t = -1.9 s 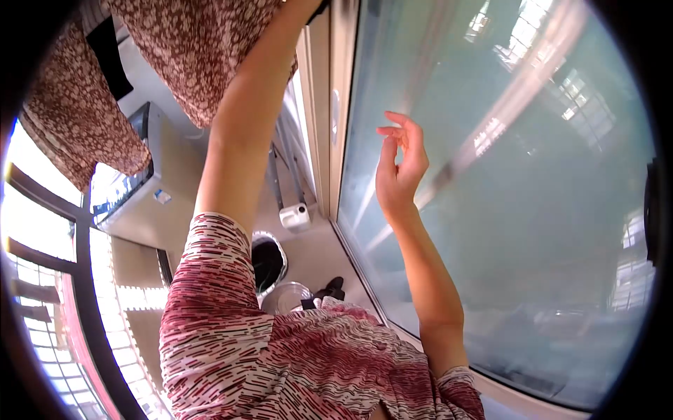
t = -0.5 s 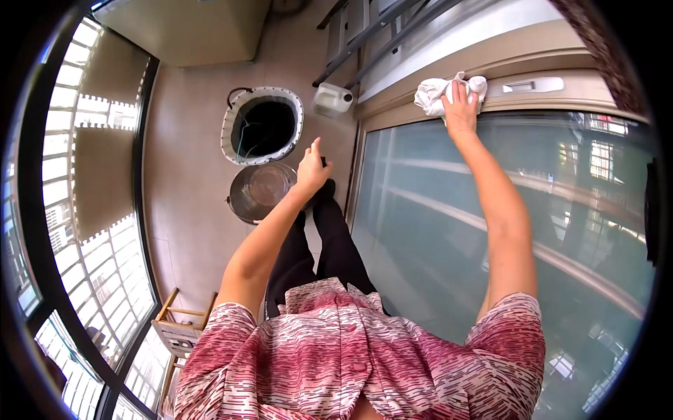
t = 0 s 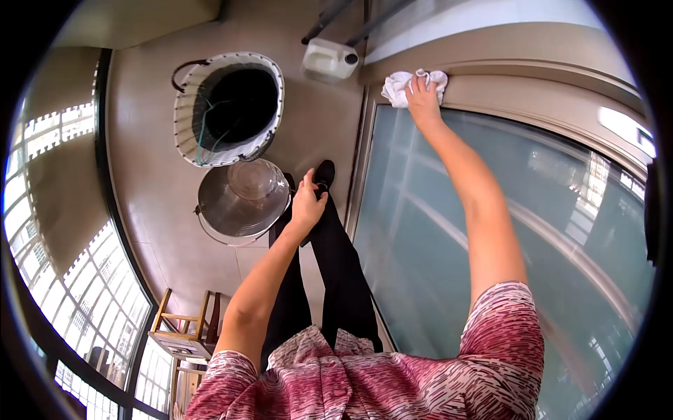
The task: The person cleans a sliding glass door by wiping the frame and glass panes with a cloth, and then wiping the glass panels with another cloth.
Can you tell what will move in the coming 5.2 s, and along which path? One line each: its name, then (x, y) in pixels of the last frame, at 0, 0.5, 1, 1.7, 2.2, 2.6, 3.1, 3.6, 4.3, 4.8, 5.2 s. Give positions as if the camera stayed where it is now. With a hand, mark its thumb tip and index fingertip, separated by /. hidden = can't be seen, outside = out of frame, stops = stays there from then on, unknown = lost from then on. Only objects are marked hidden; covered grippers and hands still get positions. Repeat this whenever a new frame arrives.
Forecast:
white cloth with yellow patch: (411, 88) (363, 149) (368, 238) (319, 248) (205, 343) (137, 418) outside (108, 413) hidden hidden hidden
black wiping cloth: (319, 190) (331, 201) (331, 209) (257, 276) (189, 402) outside outside outside outside hidden hidden
left hand: (324, 194)/(310, 168) (337, 202)/(331, 185) (337, 207)/(333, 193) (261, 242)/(270, 223) (140, 387)/(144, 376) outside/(146, 417) outside outside/(114, 418) unknown
right hand: (415, 99)/(410, 84) (361, 161)/(363, 155) (360, 246)/(360, 242) (352, 245)/(324, 243) (252, 291)/(243, 284) outside/(112, 408) (132, 405)/(127, 399) (98, 411)/(99, 407) (81, 403)/(81, 402) unknown

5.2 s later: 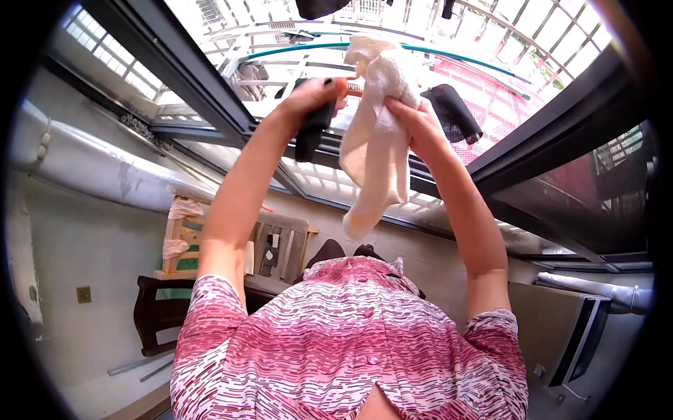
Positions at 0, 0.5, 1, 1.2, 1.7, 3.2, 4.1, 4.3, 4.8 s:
white cloth with yellow patch: (377, 131) (346, 70) (372, 53) (373, 74) (374, 76) (376, 72) (402, 76) (400, 78) (377, 60)
black wiping cloth: (313, 126) (341, 67) (336, 91) (332, 102) (335, 95) (339, 98) (390, 118) (389, 117) (377, 101)
black rectangular cloth: (453, 113) (453, 113) (453, 113) (453, 113) (453, 113) (450, 113) (481, 117) (471, 118) (475, 119)
left hand: (350, 84)/(358, 93) (364, 33)/(370, 32) (360, 62)/(359, 72) (352, 78)/(352, 85) (354, 81)/(355, 81) (366, 87)/(361, 82) (414, 113)/(410, 107) (413, 112)/(414, 107) (407, 120)/(410, 120)
right hand: (386, 101)/(380, 97) (392, 39)/(385, 43) (419, 69)/(413, 71) (413, 91)/(408, 91) (402, 93)/(406, 89) (478, 130)/(483, 149) (483, 140)/(484, 142) (479, 143)/(486, 143) (481, 143)/(484, 151)

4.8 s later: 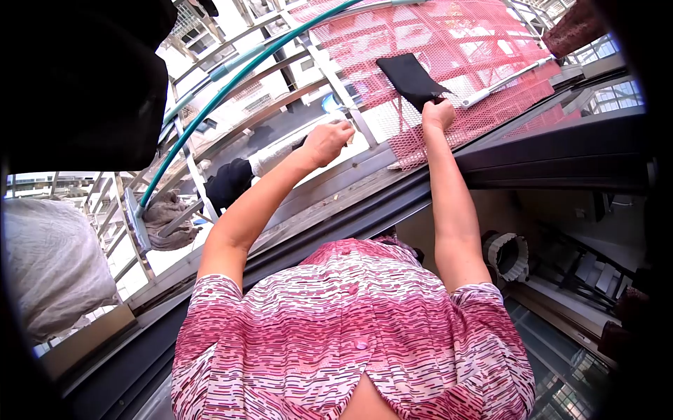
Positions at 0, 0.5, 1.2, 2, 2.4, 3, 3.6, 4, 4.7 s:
white cloth with yellow patch: (286, 150) (295, 146) (308, 161) (312, 161) (311, 161) (316, 150) (316, 150) (316, 150) hidden
black wiping cloth: (301, 144) (313, 144) (324, 153) (320, 152) (322, 150) (323, 146) (381, 167) (446, 196) (478, 266)
left hand: (346, 139)/(349, 136) (346, 139)/(344, 134) (347, 134)/(351, 131) (344, 129)/(348, 115) (341, 129)/(348, 113) (334, 108)/(329, 96) (391, 147)/(383, 126) (422, 175)/(421, 170) (490, 261)/(487, 262)
right hand: (431, 98)/(437, 101) (424, 99)/(432, 101) (397, 119)/(397, 111) (354, 128)/(366, 133) (352, 126)/(361, 132) (355, 138)/(365, 127) (401, 152)/(398, 150) (475, 190)/(471, 187) (480, 268)/(483, 271)

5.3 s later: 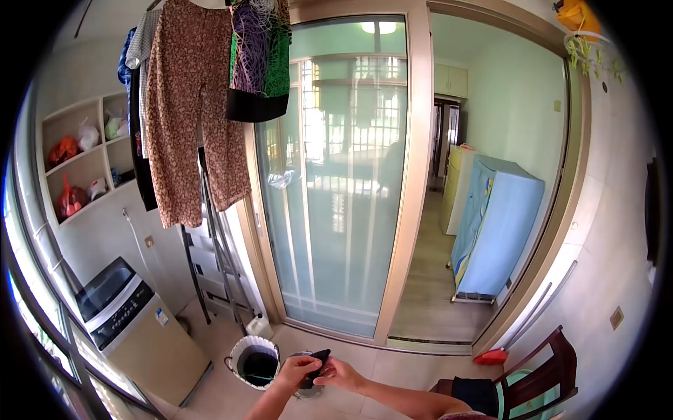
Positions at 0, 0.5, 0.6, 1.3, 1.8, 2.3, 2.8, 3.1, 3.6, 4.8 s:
black wiping cloth: (314, 367) (347, 335) (358, 337) (376, 239) (369, 204) (379, 189) (385, 179) (390, 177) (396, 178) (396, 143)
left hand: (318, 363)/(320, 362) (353, 327)/(354, 326) (359, 314)/(359, 311) (371, 220)/(372, 219) (365, 184)/(364, 185) (368, 174)/(367, 173) (374, 163)/(373, 164) (376, 163)/(375, 164) (393, 164)/(390, 164) (367, 136)/(366, 140)
right hand: (317, 376)/(317, 370) (360, 326)/(358, 314) (364, 321)/(361, 313) (387, 222)/(383, 224) (382, 193)/(386, 195) (390, 182)/(392, 182) (398, 167)/(401, 167) (399, 163)/(401, 163) (399, 161)/(400, 162) (421, 137)/(421, 136)

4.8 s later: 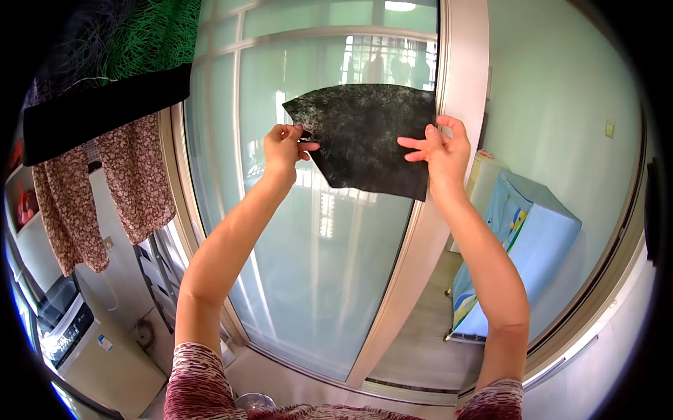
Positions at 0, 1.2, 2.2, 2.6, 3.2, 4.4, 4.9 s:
black wiping cloth: (366, 139) (374, 13) outside outside (235, 25) (269, 195) (360, 229)
left hand: (300, 123)/(300, 132) (384, 17)/outside outside (250, 2)/outside (205, 47)/(201, 34) (280, 209)/(260, 189) (374, 262)/(374, 233)
right hand: (429, 126)/(430, 123) (398, 23)/outside outside outside (206, 47)/(206, 36) (274, 206)/(266, 187) (372, 255)/(377, 232)

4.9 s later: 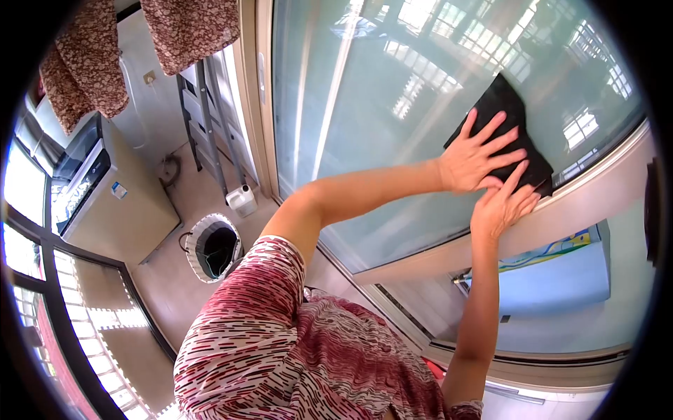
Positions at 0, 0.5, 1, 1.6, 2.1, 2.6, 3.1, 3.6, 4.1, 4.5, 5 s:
black wiping cloth: (503, 139) (442, 108) (391, 183) (436, 182) (411, 193) (391, 150) (347, 84) (304, 99) (319, 169) (356, 225) (313, 189)
left hand: (502, 191)/(517, 155) (431, 95)/(407, 62) (398, 197)/(387, 171) (457, 199)/(444, 168) (418, 202)/(397, 166) (390, 166)/(363, 131) (357, 116)/(326, 87) (326, 123)/(296, 110) (343, 189)/(321, 169) (349, 227)/(348, 222) (305, 187)/(304, 184)
right hand: (499, 179)/(523, 158) (435, 114)/(439, 90) (404, 222)/(410, 208) (432, 234)/(442, 214) (412, 202)/(401, 185) (384, 156)/(369, 135) (335, 100)/(323, 79) (297, 112)/(287, 103) (318, 179)/(310, 170) (356, 231)/(344, 222) (316, 197)/(304, 190)

